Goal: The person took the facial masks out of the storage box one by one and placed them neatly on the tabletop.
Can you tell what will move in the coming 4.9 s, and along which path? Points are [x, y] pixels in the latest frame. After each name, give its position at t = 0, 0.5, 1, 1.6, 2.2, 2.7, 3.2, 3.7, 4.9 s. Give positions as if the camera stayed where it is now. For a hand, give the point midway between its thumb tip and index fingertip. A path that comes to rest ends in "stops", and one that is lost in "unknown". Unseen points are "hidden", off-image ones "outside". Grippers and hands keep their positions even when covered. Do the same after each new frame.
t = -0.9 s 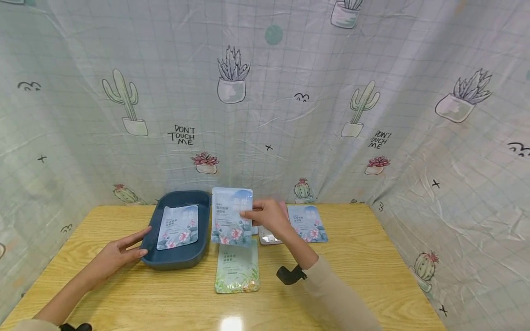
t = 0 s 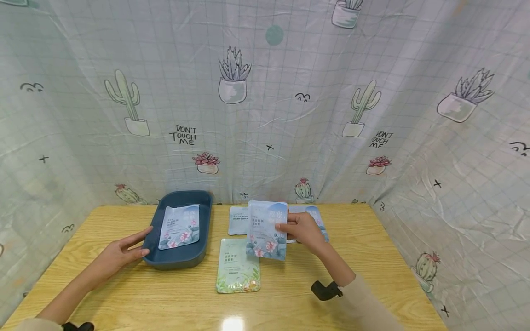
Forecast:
blue floral facial mask packet: [267, 230] [289, 251] [287, 268] [285, 267] [284, 270] [280, 263] stops
right hand: [278, 230] [301, 248] [296, 265] [294, 263] [294, 247] [258, 227] [215, 214] [185, 205] [185, 209]

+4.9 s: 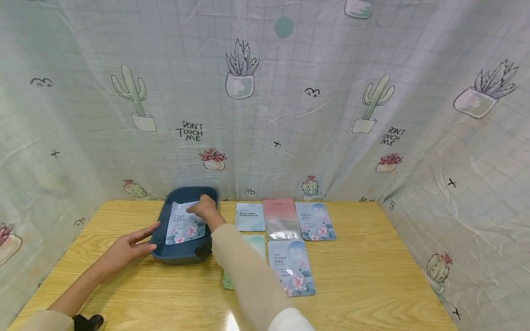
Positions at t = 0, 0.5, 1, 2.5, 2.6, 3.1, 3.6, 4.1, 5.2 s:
blue floral facial mask packet: [185, 222] hidden hidden [182, 206] [183, 205] [188, 208] [198, 207] [201, 204] [209, 203]

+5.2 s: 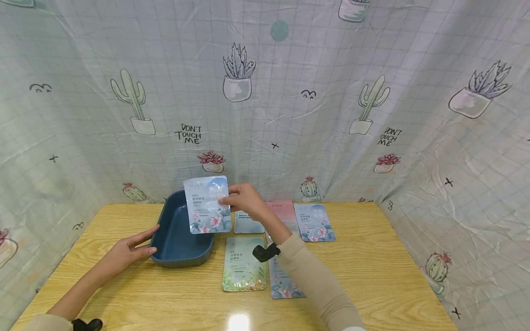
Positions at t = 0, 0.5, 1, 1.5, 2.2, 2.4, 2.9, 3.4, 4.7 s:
blue floral facial mask packet: [208, 205] [215, 202] [230, 201] [246, 206] [278, 219] [290, 221] [318, 228] [336, 245] [330, 267]
right hand: [225, 202] [233, 199] [246, 200] [260, 206] [287, 216] [298, 217] [325, 221] [342, 238] [341, 264]

